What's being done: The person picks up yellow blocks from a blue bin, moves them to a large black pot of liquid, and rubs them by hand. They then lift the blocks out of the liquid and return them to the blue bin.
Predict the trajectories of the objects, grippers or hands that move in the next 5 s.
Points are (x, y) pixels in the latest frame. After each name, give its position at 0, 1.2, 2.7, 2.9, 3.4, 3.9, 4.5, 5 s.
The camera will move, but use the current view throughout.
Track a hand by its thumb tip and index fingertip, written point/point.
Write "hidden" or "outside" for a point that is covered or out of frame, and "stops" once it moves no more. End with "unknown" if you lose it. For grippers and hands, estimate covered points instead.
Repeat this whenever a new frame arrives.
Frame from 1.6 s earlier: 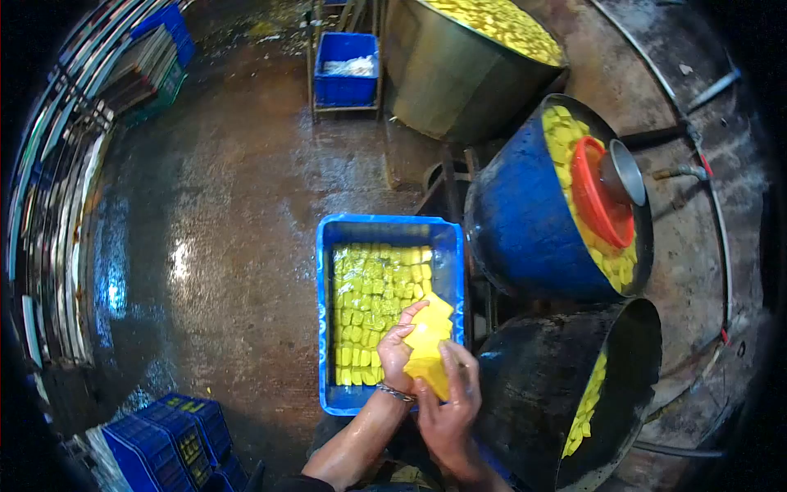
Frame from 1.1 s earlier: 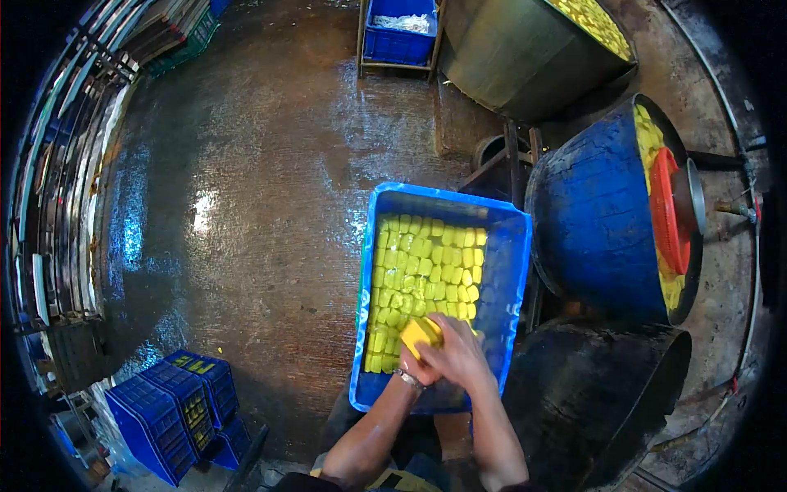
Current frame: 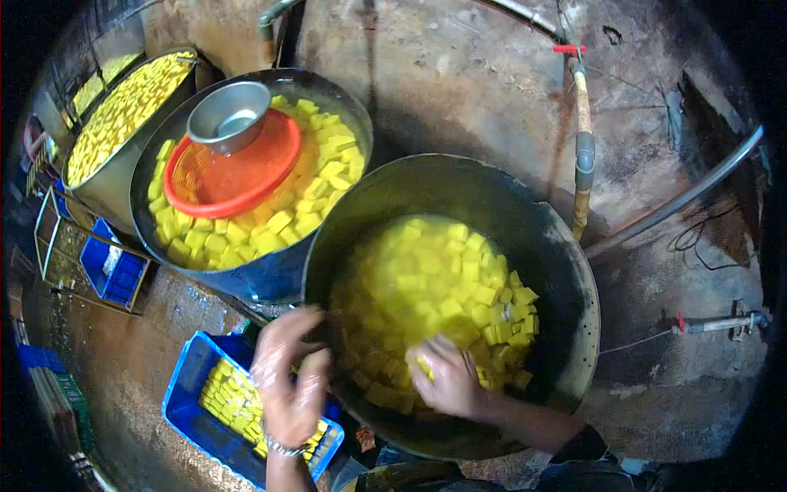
handful of yellow tofu blocks: hidden (409, 261) (274, 413) (233, 454) (283, 421) hidden hidden hidden
left hand: (326, 352)/(312, 319) (415, 268)/(414, 258) (263, 380)/(274, 328) (219, 432)/(225, 417) (261, 426)/(265, 422) (245, 376)/(239, 354) (395, 317)/(385, 301) (394, 246)/(398, 241)
right hand: (416, 367)/(415, 355) (440, 306)/(436, 298) (259, 451)/(240, 420) (228, 473)/(210, 437) (280, 423)/(275, 405) (398, 412)/(395, 404) (423, 292)/(410, 276) (435, 241)/(422, 238)

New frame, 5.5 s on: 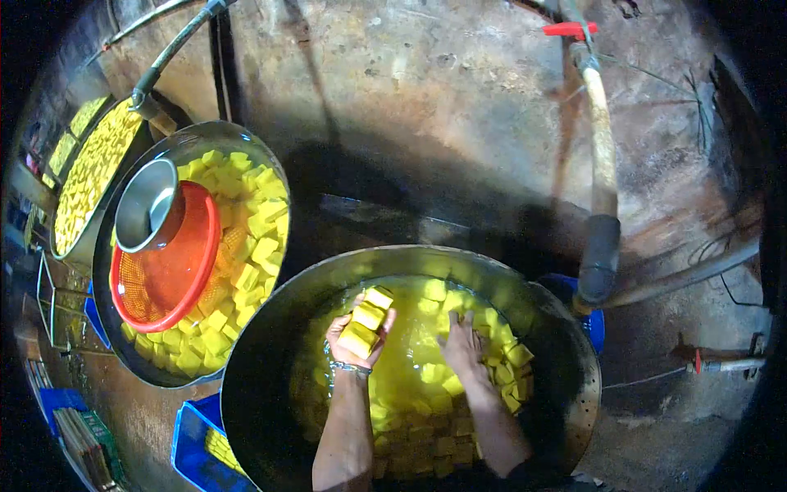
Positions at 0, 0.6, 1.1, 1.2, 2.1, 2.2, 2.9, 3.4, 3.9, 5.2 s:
handful of yellow tofu blocks: (366, 320) (349, 418) outside outside (233, 481) (231, 487) hidden hidden hidden hidden
handful of yellow tofu blocks: hidden hidden hidden hidden hidden hidden hidden hidden (331, 332) outside
left hand: (346, 310)/(362, 295) (343, 354)/(351, 339) outside outside (248, 474)/(246, 473) (252, 478)/(252, 480) (379, 356)/(368, 331) (352, 339)/(360, 337) (317, 321)/(323, 306) outside
right hand: (448, 330)/(457, 315) (372, 417)/(381, 393) outside outside (235, 461)/(240, 452) (239, 481)/(237, 475) (427, 375)/(420, 360) (421, 349)/(414, 334) (373, 312)/(374, 282) (154, 479)/(141, 466)

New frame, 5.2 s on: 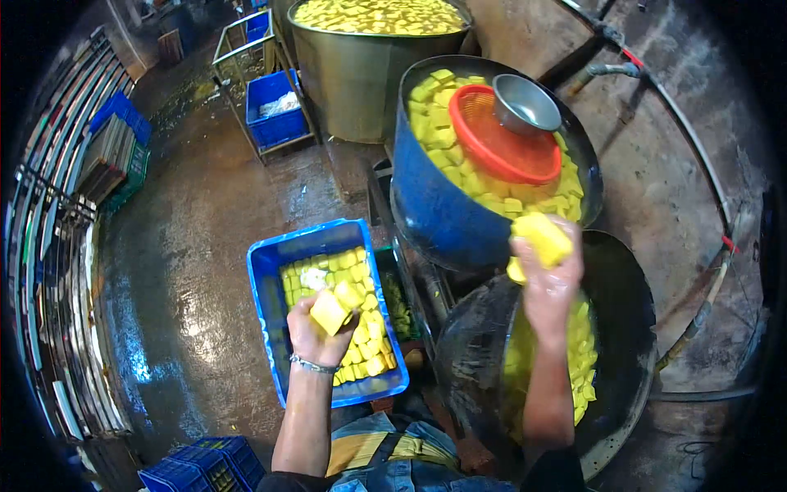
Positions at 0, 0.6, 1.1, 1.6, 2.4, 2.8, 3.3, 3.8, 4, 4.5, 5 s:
handful of yellow tofu blocks: (336, 306) (513, 303) (615, 323) (497, 322) (364, 329) (352, 306) hidden hidden hidden hidden hidden
handful of yellow tofu blocks: hidden hidden hidden hidden hidden hidden hidden hidden hidden (541, 362) (570, 312)
left hand: (315, 287)/(331, 279) (488, 285)/(512, 282) (602, 309)/(618, 297) (472, 311)/(491, 282) (331, 319)/(336, 304) (325, 328)/(327, 324) (340, 326)/(339, 311) (553, 368)/(551, 356) (510, 372)/(516, 358) (503, 360)/(507, 355) (557, 298)/(564, 299)
right hand: (519, 237)/(538, 220) (506, 340)/(530, 297) (548, 380)/(554, 372) (560, 371)/(579, 353) (394, 302)/(367, 306) (332, 311)/(347, 296) (360, 341)/(370, 318) (522, 387)/(536, 376) (543, 379)/(545, 366) (539, 367)/(550, 351) (583, 312)/(594, 313)

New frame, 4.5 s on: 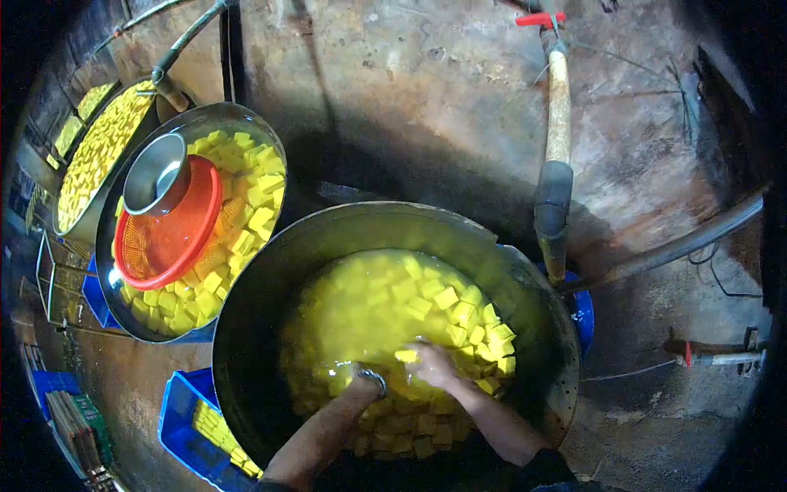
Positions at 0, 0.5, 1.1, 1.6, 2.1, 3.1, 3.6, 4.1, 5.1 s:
handful of yellow tofu blocks: (407, 355) (368, 308) (348, 299) (168, 438) (195, 471) (230, 441) hidden hidden hidden
handful of yellow tofu blocks: hidden hidden hidden hidden hidden hidden hidden (395, 334) (370, 298)
left hand: (372, 378)/(376, 366) (352, 297)/(364, 287) (327, 287)/(345, 272) (138, 433)/(148, 411) (181, 465)/(180, 453) (240, 442)/(243, 430) (173, 436)/(180, 425) (354, 319)/(354, 300) (354, 283)/(364, 275)
right hand: (411, 362)/(409, 337) (371, 308)/(390, 293) (416, 258)/(414, 253) (408, 311)/(412, 294) outside (218, 455)/(218, 438) outside (392, 343)/(387, 325) (353, 308)/(374, 290)

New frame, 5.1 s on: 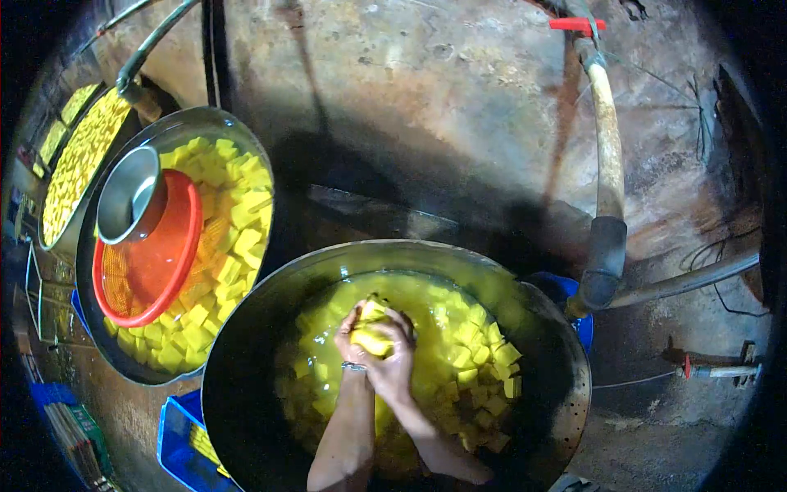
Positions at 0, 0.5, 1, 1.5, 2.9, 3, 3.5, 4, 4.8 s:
handful of yellow tofu blocks: (373, 328) (344, 331) outside (204, 477) hidden hidden hidden hidden hidden
handful of yellow tofu blocks: hidden hidden hidden hidden hidden hidden hidden (365, 341) outside
left hand: (353, 311)/(364, 300) (318, 325)/(334, 304) outside/(158, 473) (202, 466)/(194, 455) (385, 402)/(390, 378) (381, 398)/(383, 380) (363, 384)/(361, 375) (348, 327)/(361, 319) (219, 450)/(213, 414)
right hand: (356, 344)/(377, 324) (425, 327)/(433, 304) outside (199, 488)/(193, 472) (402, 418)/(414, 409) (399, 407)/(403, 392) (415, 362)/(424, 332) (365, 362)/(358, 337) outside

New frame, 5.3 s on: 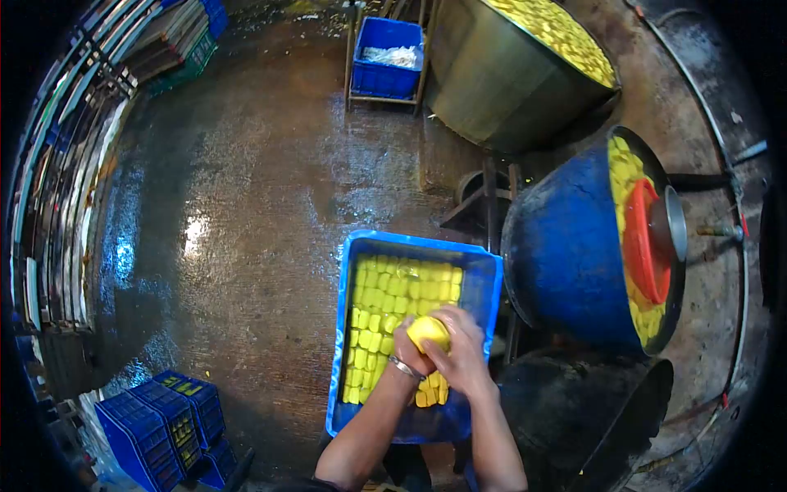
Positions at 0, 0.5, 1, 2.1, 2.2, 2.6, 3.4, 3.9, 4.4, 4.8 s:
handful of yellow tofu blocks: (428, 333) (391, 321) hidden hidden hidden hidden hidden hidden hidden hidden
handful of yellow tofu blocks: hidden hidden hidden (611, 387) (613, 384) (637, 384) (655, 435) (439, 287) (429, 306) hidden
left hand: (416, 314)/(444, 307) (386, 324)/(413, 324) (645, 418)/(645, 410) (603, 372)/(605, 369) (610, 371)/(611, 371) (640, 373)/(643, 372) (646, 407)/(666, 395) (418, 305)/(446, 296) (420, 300)/(418, 289) (505, 317)/(500, 301)
right hand: (424, 338)/(436, 311) (351, 299)/(357, 285) (599, 477)/(606, 467) (624, 392)/(628, 388) (624, 386)/(628, 380) (594, 389)/(599, 379) (647, 458)/(674, 432) (419, 294)/(432, 278) (422, 312)/(439, 293) (595, 483)/(604, 471)

